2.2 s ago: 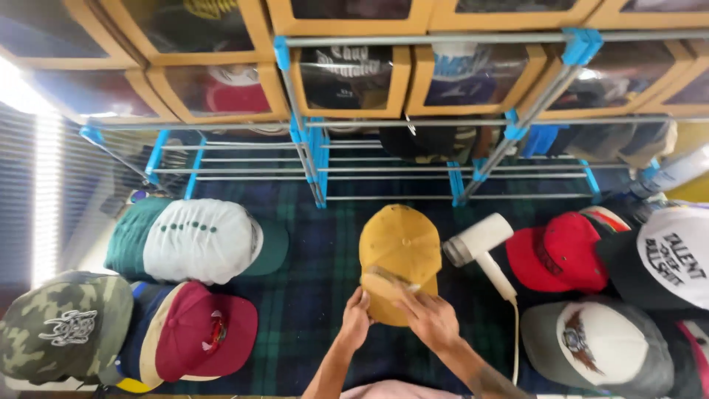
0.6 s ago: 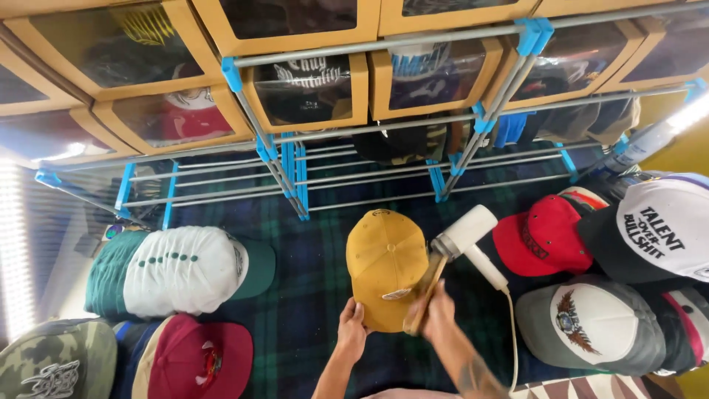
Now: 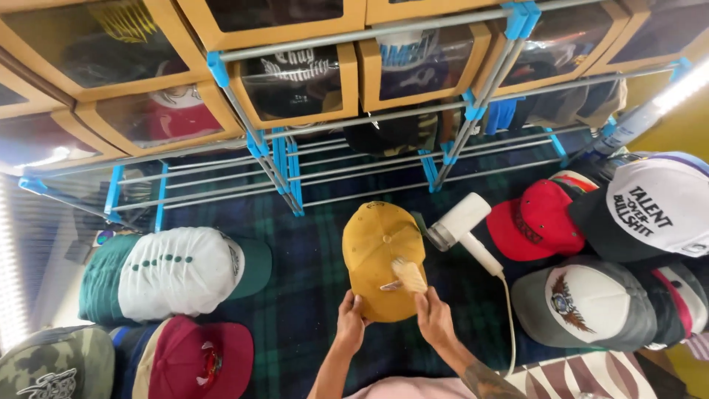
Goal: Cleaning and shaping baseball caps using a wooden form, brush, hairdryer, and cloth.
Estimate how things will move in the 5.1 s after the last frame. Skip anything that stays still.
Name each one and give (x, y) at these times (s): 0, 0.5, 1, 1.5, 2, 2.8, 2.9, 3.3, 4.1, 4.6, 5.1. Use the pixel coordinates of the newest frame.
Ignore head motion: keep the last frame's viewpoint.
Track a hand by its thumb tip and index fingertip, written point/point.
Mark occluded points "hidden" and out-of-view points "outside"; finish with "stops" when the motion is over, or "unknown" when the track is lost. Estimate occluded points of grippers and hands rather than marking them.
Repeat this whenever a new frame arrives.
wooden cleaning brush: (411, 278) (415, 262) (384, 243) (335, 272) (360, 197) (417, 300) (461, 287) (467, 266) (378, 344) (463, 299) (396, 296)
left hand: (358, 296)/(367, 290) (358, 296)/(368, 291) (357, 296)/(366, 290) (356, 296)/(365, 292) (356, 295)/(365, 287) (333, 297)/(361, 294) (342, 290)/(364, 287) (354, 291)/(364, 284) (350, 288)/(367, 288) (372, 304)/(357, 288) (376, 313)/(395, 299)
right hand: (419, 295)/(421, 306) (420, 279)/(419, 297) (395, 250)/(405, 245) (345, 262)/(365, 260) (360, 193)/(381, 199) (429, 305)/(435, 302) (459, 296)/(469, 299) (472, 271)/(479, 274) (385, 346)/(397, 367) (467, 314)/(478, 324) (415, 293)/(420, 292)

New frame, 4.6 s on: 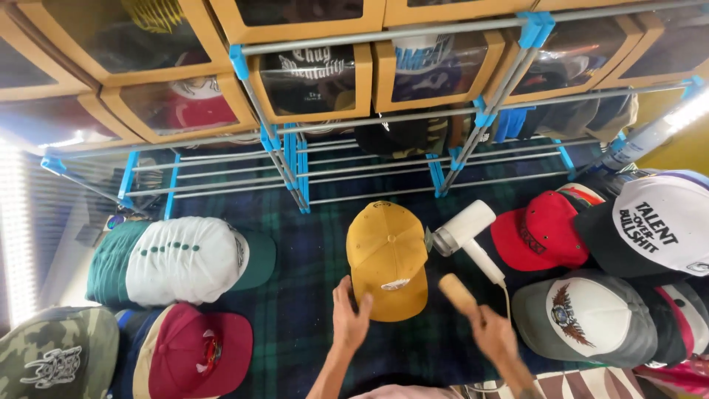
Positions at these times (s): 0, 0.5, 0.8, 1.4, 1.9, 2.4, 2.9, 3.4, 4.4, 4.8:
mustard yellow baseball cap: (388, 259) (385, 252) (386, 259) (384, 253) (382, 254) (386, 256) (383, 256) (391, 236) (387, 235) (403, 227)
wooden cleaning brush: (461, 297) (393, 288) (372, 219) (420, 308) (354, 294) (453, 294) (448, 307) stops
left hand: (371, 297)/(357, 280) (374, 306)/(394, 293) (377, 304)/(392, 290) (375, 307)/(390, 288) (358, 302)/(340, 286) (383, 315)/(383, 288) (363, 259)/(349, 227) (378, 197)/(383, 187) (365, 266)/(358, 247) (366, 251)/(370, 241)
right hand: (464, 313)/(474, 323) (414, 288)/(418, 288) (394, 211)/(406, 216) (431, 317)/(423, 334) (367, 297)/(382, 306) (450, 312)/(457, 302) (417, 279)/(414, 271) (420, 252)/(414, 239) (417, 259)/(418, 240) (407, 251)/(403, 236)

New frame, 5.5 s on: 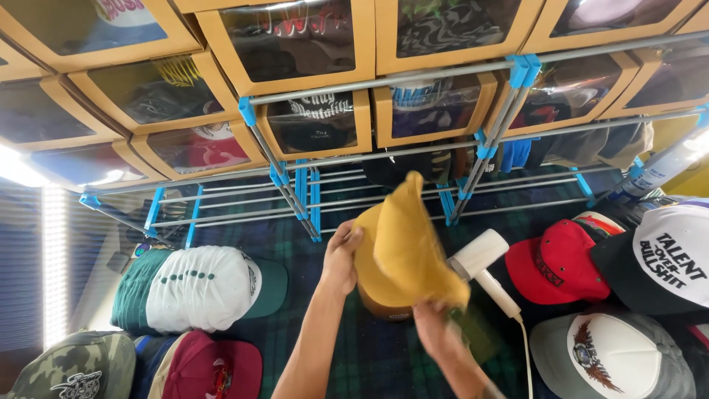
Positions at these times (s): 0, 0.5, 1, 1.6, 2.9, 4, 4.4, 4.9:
mustard yellow baseball cap: (404, 253) (376, 246) (359, 272) (354, 183) (395, 170) stops
camouflage baseball cap: (75, 368) (75, 368) (75, 368) (75, 368) hidden outside (220, 386) (392, 308)
left hand: (365, 232)/(368, 226) (377, 301)/(374, 272) (325, 292)/(323, 277) (340, 190)/(323, 182) (363, 182)/(357, 165) outside (290, 339)/(309, 333) (351, 247)/(361, 244)
right hand: (424, 293)/(430, 274) (421, 262)/(413, 259) (425, 294)/(418, 292) (386, 153)/(385, 148) (413, 167)/(417, 157) (177, 313)/(172, 306) (331, 298)/(323, 284) (458, 294)/(455, 281)

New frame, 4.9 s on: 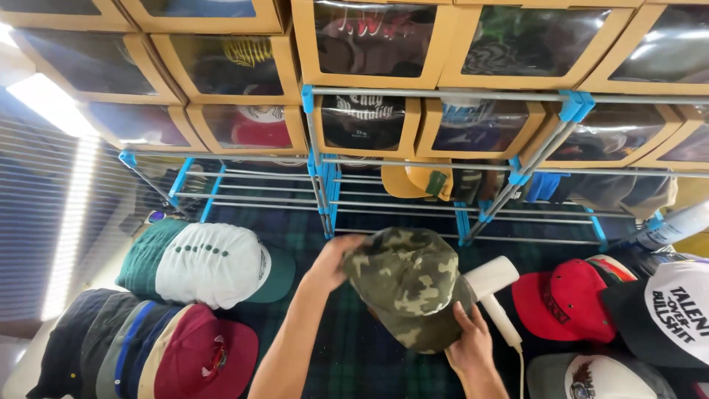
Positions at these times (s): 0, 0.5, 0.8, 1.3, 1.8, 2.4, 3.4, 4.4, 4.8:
camouflage baseball cap: (408, 287) (410, 277) (407, 276) (404, 291) (405, 283) (419, 313) (431, 362) (431, 348) (425, 330)
left hand: (361, 238)/(371, 238) (394, 227)/(402, 238) (393, 226)/(399, 241) (416, 229)/(415, 235) (401, 226)/(405, 232) (418, 261)/(426, 276) (423, 328)/(439, 305) (426, 343)/(438, 318) (417, 325)/(429, 316)
right hand: (456, 300)/(454, 289) (432, 320)/(432, 323) (426, 323)/(427, 329) (443, 258)/(436, 249) (449, 277)/(442, 278) (477, 259)/(468, 284) (430, 344)/(429, 302) (434, 334)/(430, 319) (417, 345)/(417, 334)

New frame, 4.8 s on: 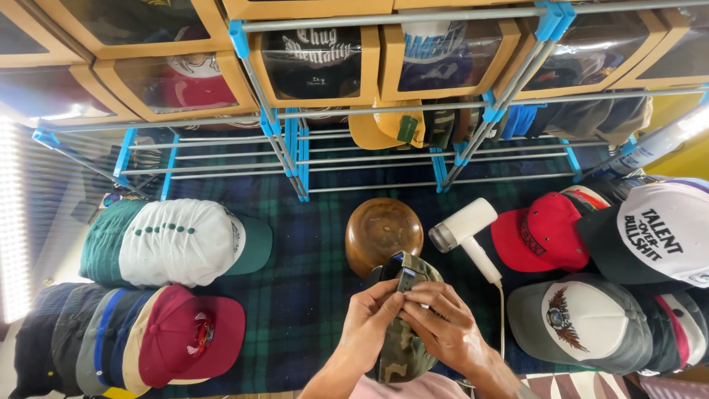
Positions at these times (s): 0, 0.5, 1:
left hand: (401, 293)/(413, 281) (383, 305)/(392, 301) (385, 310)/(392, 314)
right hand: (403, 314)/(402, 303) (396, 294)/(408, 290) (394, 311)/(396, 310)

